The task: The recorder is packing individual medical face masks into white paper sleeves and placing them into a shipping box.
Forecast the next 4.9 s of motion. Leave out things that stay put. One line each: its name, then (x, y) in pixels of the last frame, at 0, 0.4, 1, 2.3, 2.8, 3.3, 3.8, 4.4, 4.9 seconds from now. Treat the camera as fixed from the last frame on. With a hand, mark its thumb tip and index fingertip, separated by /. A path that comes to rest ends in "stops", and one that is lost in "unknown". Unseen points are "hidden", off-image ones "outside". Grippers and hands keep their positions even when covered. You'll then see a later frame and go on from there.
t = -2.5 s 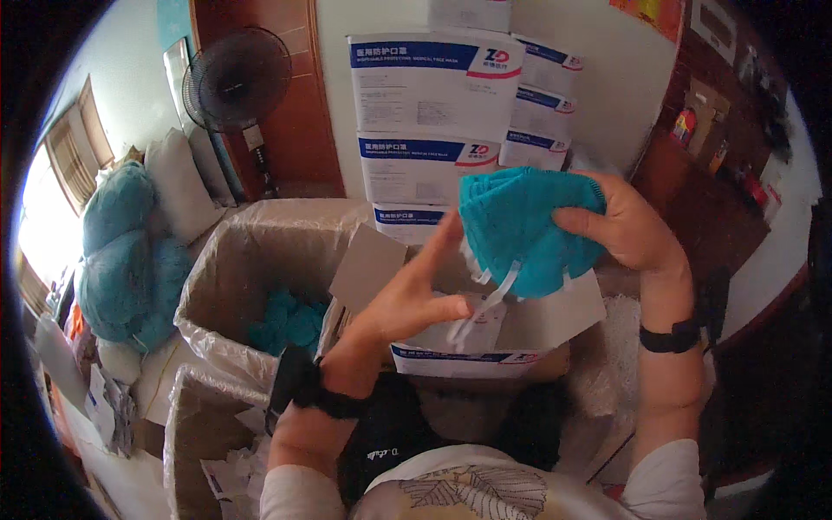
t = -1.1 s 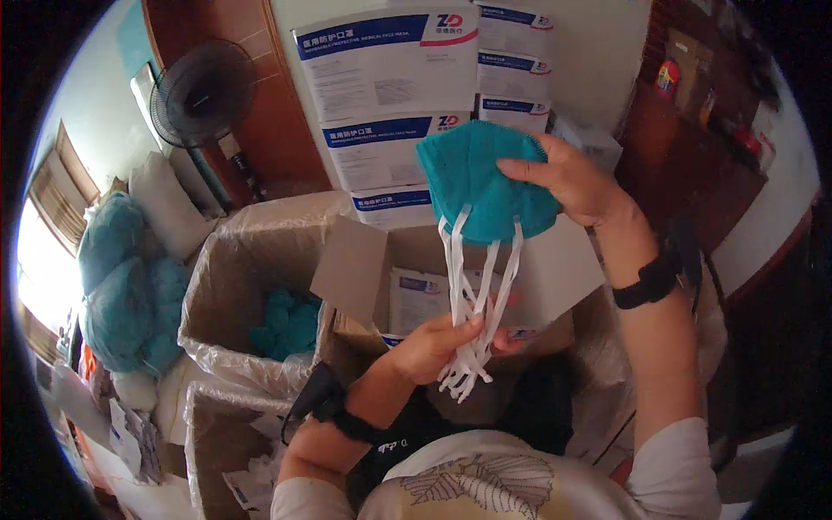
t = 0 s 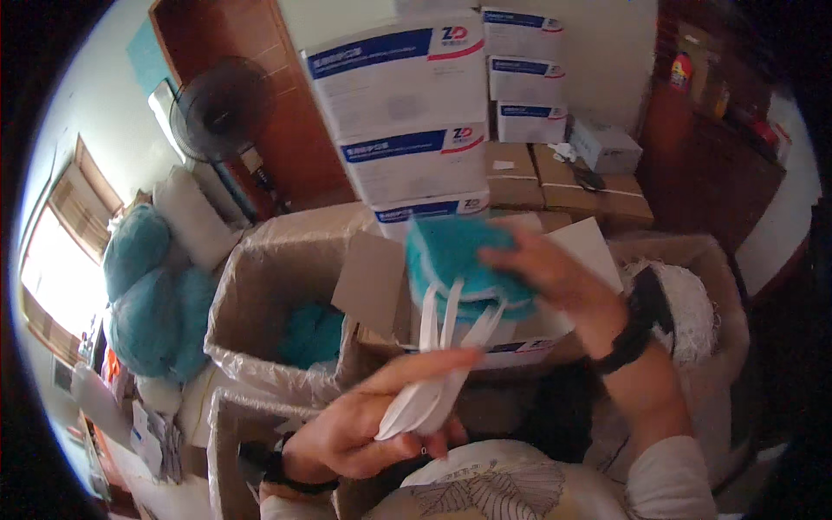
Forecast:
stack of teal face masks: (465, 265) (425, 410) hidden (433, 395) (417, 407) (416, 365) (371, 364) (409, 350) (383, 359)
bunch of white elastic mask straps: (429, 383) (384, 398) (423, 389) (408, 381) (370, 397) (387, 392) (401, 386) (409, 386) (395, 393)
left hand: (406, 417)/(454, 385) (359, 367)/(374, 371) (397, 368)/(422, 363) (384, 366)/(396, 389) (342, 383)/(361, 396) (362, 363)/(372, 369) (373, 364)/(395, 357) (392, 366)/(412, 362) (373, 370)/(393, 372)
right hand: (480, 269)/(467, 239) (451, 385)/(455, 372) (427, 382)/(421, 392) (450, 430)/(460, 421) (495, 423)/(504, 412) (417, 416)/(422, 417) (418, 385)/(415, 383) (406, 362)/(406, 366) (400, 397)/(398, 396)

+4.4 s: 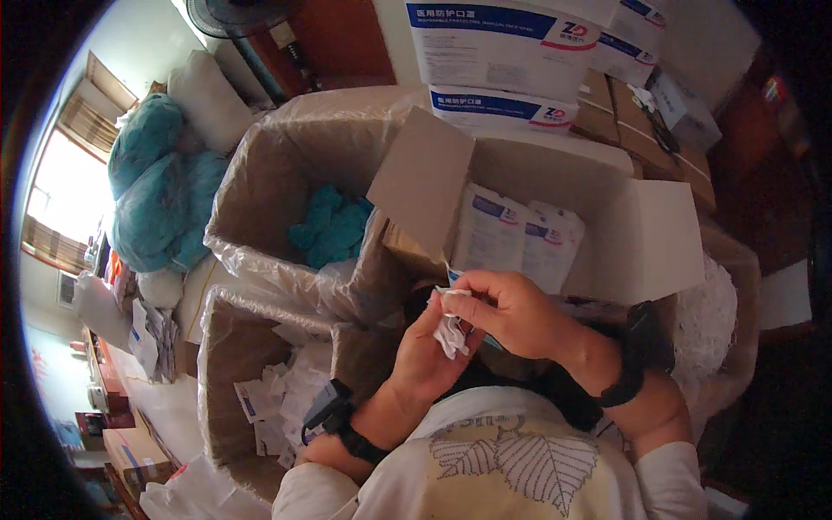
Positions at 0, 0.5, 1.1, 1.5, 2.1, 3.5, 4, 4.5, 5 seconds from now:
stack of teal face masks: (455, 277) (424, 287) (487, 299) (491, 304) hidden (426, 365) (490, 315) (485, 310) (414, 304)
bunch of white elastic mask straps: (451, 328) (432, 335) (429, 334) (437, 331) (458, 338) (369, 355) (418, 340) (448, 332) (453, 331)
left hand: (429, 293)/(457, 293) (407, 298)/(436, 309) (414, 290)/(437, 299) (420, 289)/(444, 291) (436, 302)/(470, 302) (345, 333)/(371, 359) (388, 295)/(417, 287) (416, 300)/(453, 290) (415, 297)/(452, 286)
right hand: (458, 300)/(455, 303) (439, 342)/(433, 336) (453, 336)/(454, 346) (454, 343)/(453, 340) (454, 345)/(452, 354) (573, 417)/(575, 421) (455, 375)/(450, 373) (449, 336)/(446, 345) (454, 337)/(449, 336)

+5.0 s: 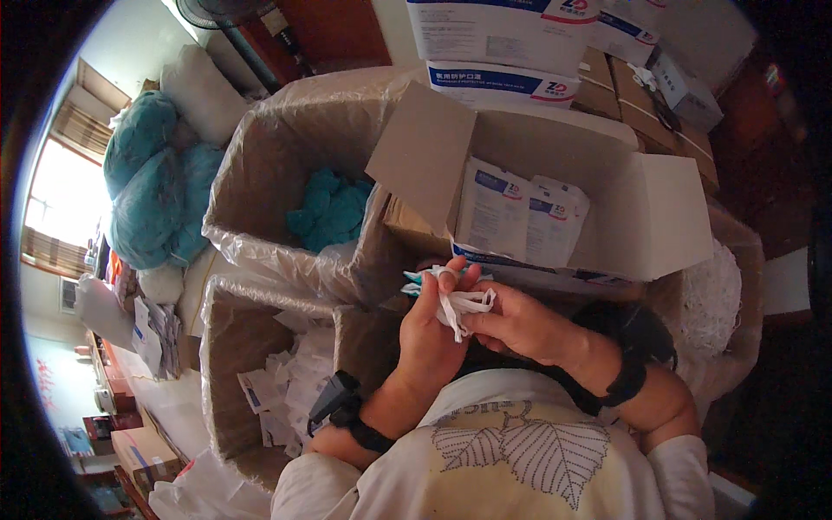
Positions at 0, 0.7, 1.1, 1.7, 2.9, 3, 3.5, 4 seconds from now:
stack of teal face masks: (419, 282) (424, 283) (423, 285) (461, 284) (501, 346) (502, 357) (493, 388) (517, 386)
bunch of white elastic mask straps: (460, 308) (462, 321) (469, 324) (433, 324) (446, 357) (452, 367) (443, 320) (453, 329)
left hand: (419, 274)/(457, 262) (443, 300)/(455, 274) (451, 299)/(468, 280) (415, 282)/(436, 300) (433, 314)/(459, 354) (455, 322)/(478, 367) (427, 259)/(477, 307) (408, 316)/(409, 316)
right hand: (461, 315)/(456, 314) (454, 329)/(443, 331) (463, 338)/(445, 338) (472, 350)/(477, 360) (503, 345)/(490, 294) (498, 361)/(473, 316) (493, 372)/(465, 342) (517, 368)/(510, 345)

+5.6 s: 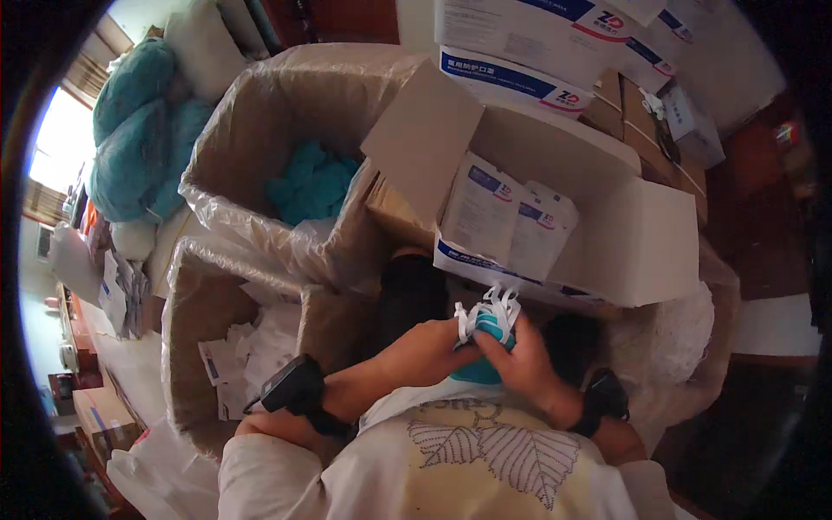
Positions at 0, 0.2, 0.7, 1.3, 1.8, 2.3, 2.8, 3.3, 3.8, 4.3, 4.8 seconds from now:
stack of teal face masks: (484, 351) (475, 354) (460, 367) (451, 367) (437, 397) (363, 349) (392, 360) (458, 384) (458, 395) (439, 405) (270, 178)
bunch of white elastic mask straps: (486, 316) (471, 306) (449, 325) (417, 315) (446, 355) (561, 332) (464, 329) (481, 325) (503, 311) (582, 393) (615, 371)
left hand: (478, 358)/(478, 337) (468, 346)/(474, 329) (450, 358)/(450, 345) (433, 338)/(433, 333) (436, 389)/(438, 374) (386, 319)/(407, 327) (435, 365)/(459, 352) (474, 369)/(475, 300) (457, 358)/(452, 350) (408, 369)/(408, 367) (233, 176)/(258, 173)
right hand: (479, 338)/(490, 310) (477, 338)/(486, 305) (472, 360)/(469, 339) (496, 295)/(480, 306) (456, 416)/(485, 403) (552, 366)/(551, 344) (447, 364)/(445, 348) (470, 357)/(475, 355) (485, 341)/(474, 339) (581, 405)/(577, 419) (625, 355)/(617, 351)

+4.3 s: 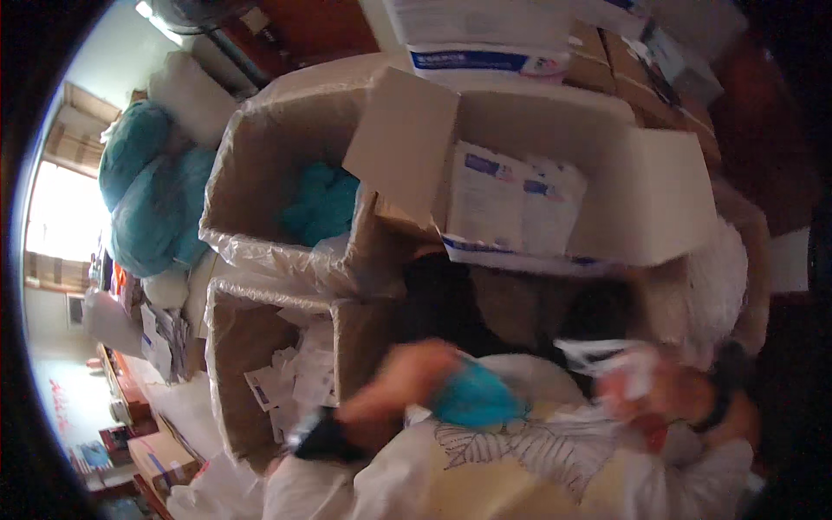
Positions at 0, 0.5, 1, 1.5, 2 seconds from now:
stack of teal face masks: (473, 395) (280, 208) hidden hidden hidden
bunch of white elastic mask straps: (611, 364) (650, 334) hidden hidden hidden
left hand: (438, 365)/(439, 363) (244, 213)/(267, 205) (298, 202)/(296, 187) (450, 219)/(438, 199) (452, 223)/(444, 201)
right hand: (611, 377)/(609, 392) (657, 316)/(649, 313) (765, 184)/(761, 181) (556, 201)/(575, 205) (539, 183)/(553, 183)

